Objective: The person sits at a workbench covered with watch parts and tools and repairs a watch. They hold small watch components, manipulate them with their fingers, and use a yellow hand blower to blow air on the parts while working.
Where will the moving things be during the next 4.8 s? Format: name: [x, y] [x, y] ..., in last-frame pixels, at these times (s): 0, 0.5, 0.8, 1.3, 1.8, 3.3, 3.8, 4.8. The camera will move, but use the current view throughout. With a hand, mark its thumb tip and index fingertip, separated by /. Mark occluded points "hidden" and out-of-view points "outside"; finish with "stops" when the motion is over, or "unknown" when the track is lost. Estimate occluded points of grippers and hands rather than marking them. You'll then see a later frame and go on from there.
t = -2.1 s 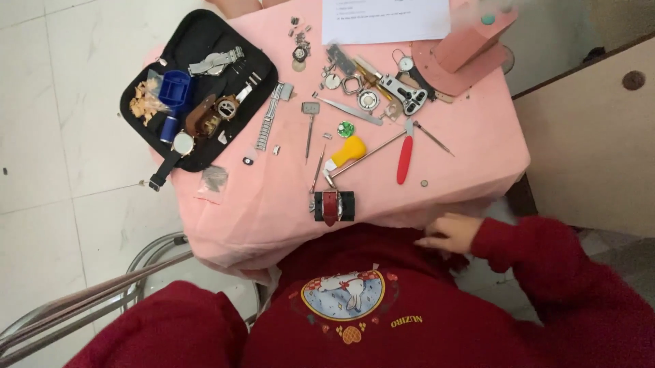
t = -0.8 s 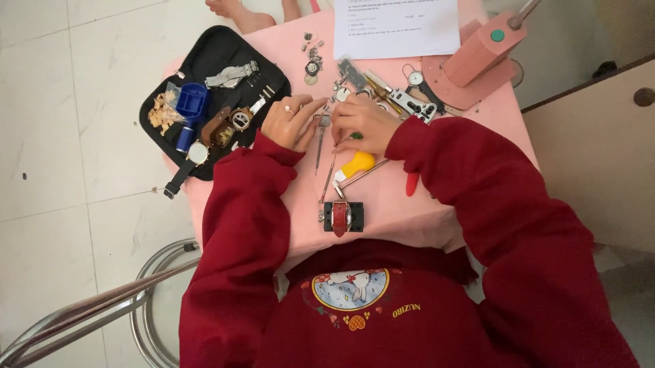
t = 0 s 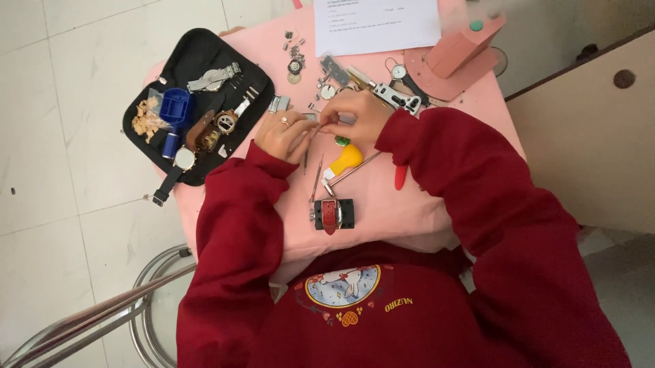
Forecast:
yellow-handled tool with metal blade: [345, 160] [345, 160] [345, 160] [345, 160] [343, 159] [339, 108] [336, 115] [332, 123]
left hand: [312, 134]/[314, 127] [313, 135]/[318, 127] [315, 135]/[315, 126] [315, 140]/[316, 133] [318, 140]/[316, 130] [320, 137]/[318, 125] [316, 133]/[320, 118] [316, 135]/[320, 115]
right hand: [324, 130]/[325, 124] [325, 130]/[314, 100] [325, 130]/[310, 106] [336, 155]/[339, 135] [348, 173]/[346, 148] [336, 117]/[330, 98] [337, 124]/[327, 109] [329, 125]/[322, 118]

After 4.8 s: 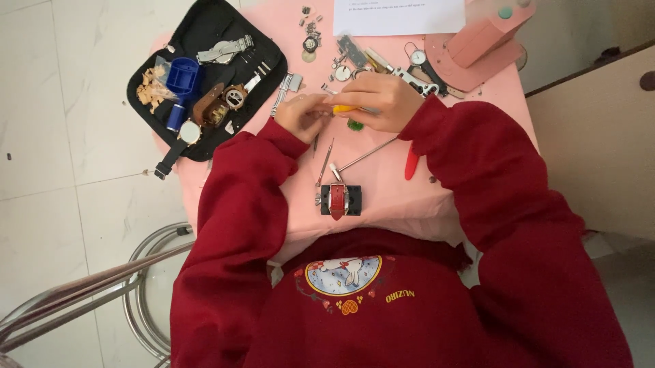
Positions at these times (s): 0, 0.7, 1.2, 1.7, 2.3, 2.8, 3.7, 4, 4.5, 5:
left hand: [324, 121]/[330, 100] [324, 121]/[332, 111] [322, 119]/[333, 105] [322, 120]/[331, 105] [323, 120]/[332, 106] [326, 120]/[332, 106] [325, 122]/[332, 112] [337, 120]/[334, 107] [333, 116]/[332, 107] [329, 122]/[338, 107]
right hand: [341, 110]/[334, 103] [335, 110]/[324, 96] [333, 109]/[321, 91] [335, 109]/[321, 91] [333, 105]/[318, 88] [341, 104]/[325, 95] [341, 108]/[325, 97] [337, 110]/[324, 100] [335, 111]/[320, 95] [335, 111]/[322, 93]

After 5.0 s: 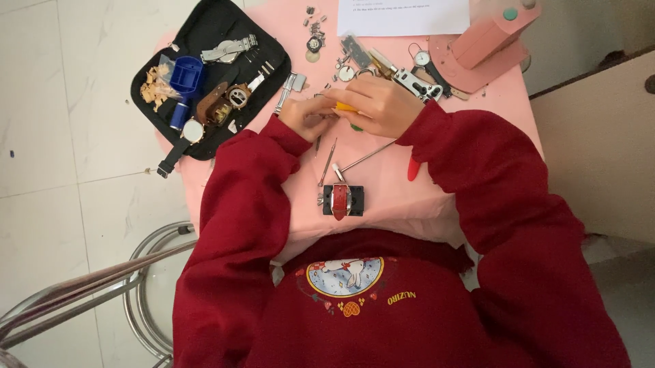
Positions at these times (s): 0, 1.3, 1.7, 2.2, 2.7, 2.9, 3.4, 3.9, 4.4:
yellow-handled tool with metal blade: [345, 106] [340, 107] [337, 106] [336, 108] [346, 92] stops
left hand: [332, 122]/[341, 107] [329, 124]/[340, 106] [328, 125]/[335, 109] [328, 119]/[332, 107] [331, 115]/[325, 105] [328, 116]/[322, 114] [336, 112]/[326, 106] [337, 113]/[323, 103] [334, 116]/[328, 109]
right hand: [339, 111]/[326, 93] [337, 109]/[330, 91] [335, 109]/[326, 90] [334, 111]/[321, 90] [343, 97]/[328, 73] [345, 97]/[328, 75] stops

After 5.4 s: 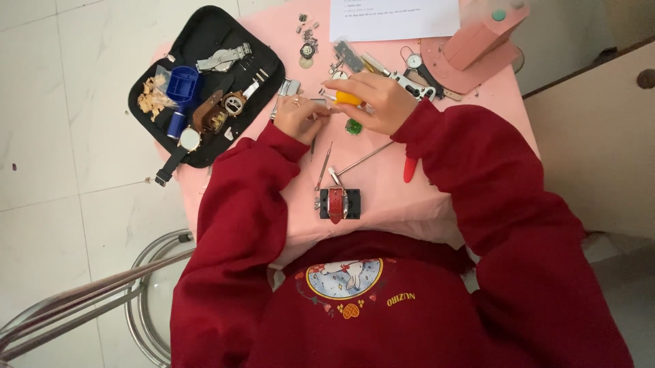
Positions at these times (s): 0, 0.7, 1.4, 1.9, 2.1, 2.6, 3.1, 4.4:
yellow-handled tool with metal blade: [346, 98] [344, 106] [340, 110] [339, 113] [339, 114] [338, 115] [333, 117] [332, 123]
right hand: [340, 105]/[327, 84] [335, 114]/[326, 95] [332, 117]/[326, 101] [333, 119]/[328, 105] [334, 119]/[329, 105] [331, 121]/[324, 105] [329, 119]/[317, 99] [332, 125]/[329, 114]

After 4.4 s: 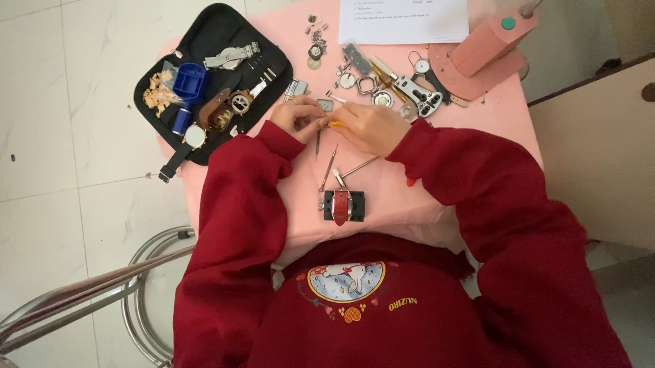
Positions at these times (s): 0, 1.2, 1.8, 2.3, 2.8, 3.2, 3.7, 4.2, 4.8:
yellow-handled tool with metal blade: [337, 124] hidden hidden hidden hidden hidden hidden [326, 110] [332, 109]
left hand: [323, 122]/[327, 120] [351, 101]/[364, 85] [346, 117]/[361, 99] [302, 90]/[328, 77] [312, 91]/[315, 99] [317, 125]/[316, 107] [302, 90]/[302, 74] [292, 87]/[300, 86] [291, 87]/[290, 91]
right hand: [336, 126]/[334, 115] [320, 112]/[324, 110] [318, 127]/[324, 125] [314, 130]/[323, 119] [329, 130]/[328, 115] [317, 125]/[316, 112] [311, 137]/[311, 132] [312, 109]/[311, 100] [311, 114]/[310, 108]

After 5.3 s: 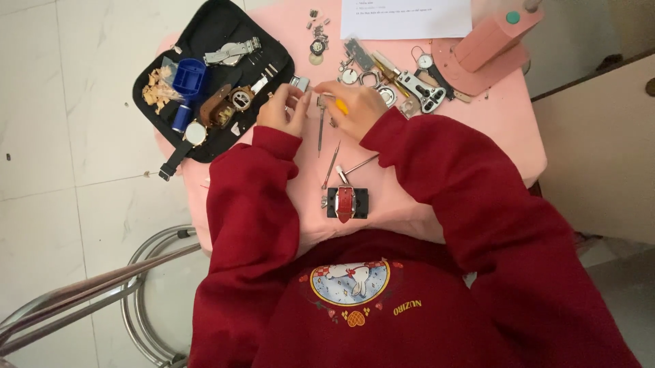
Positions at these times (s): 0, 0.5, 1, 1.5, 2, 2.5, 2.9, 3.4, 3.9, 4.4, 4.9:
yellow-handled tool with metal blade: [340, 105] [329, 117] [346, 106] [348, 100] [347, 106] [348, 100] [347, 97] [343, 103] [348, 106] stops
left hand: [305, 94]/[302, 97] [304, 105]/[303, 103] [308, 103]/[304, 107] [316, 99]/[319, 117] [319, 104]/[327, 128] [300, 90]/[317, 110] [296, 89]/[318, 104] [294, 93]/[310, 118] [300, 97]/[318, 105] [305, 96]/[312, 121] [306, 101]/[311, 126]
right hand: [328, 102]/[316, 92] [320, 107]/[312, 95] [329, 99]/[324, 87] [334, 86]/[333, 74] [330, 94]/[325, 84] [327, 98]/[326, 83] [334, 95]/[329, 84] [334, 101]/[328, 93] [333, 110]/[329, 99] stops

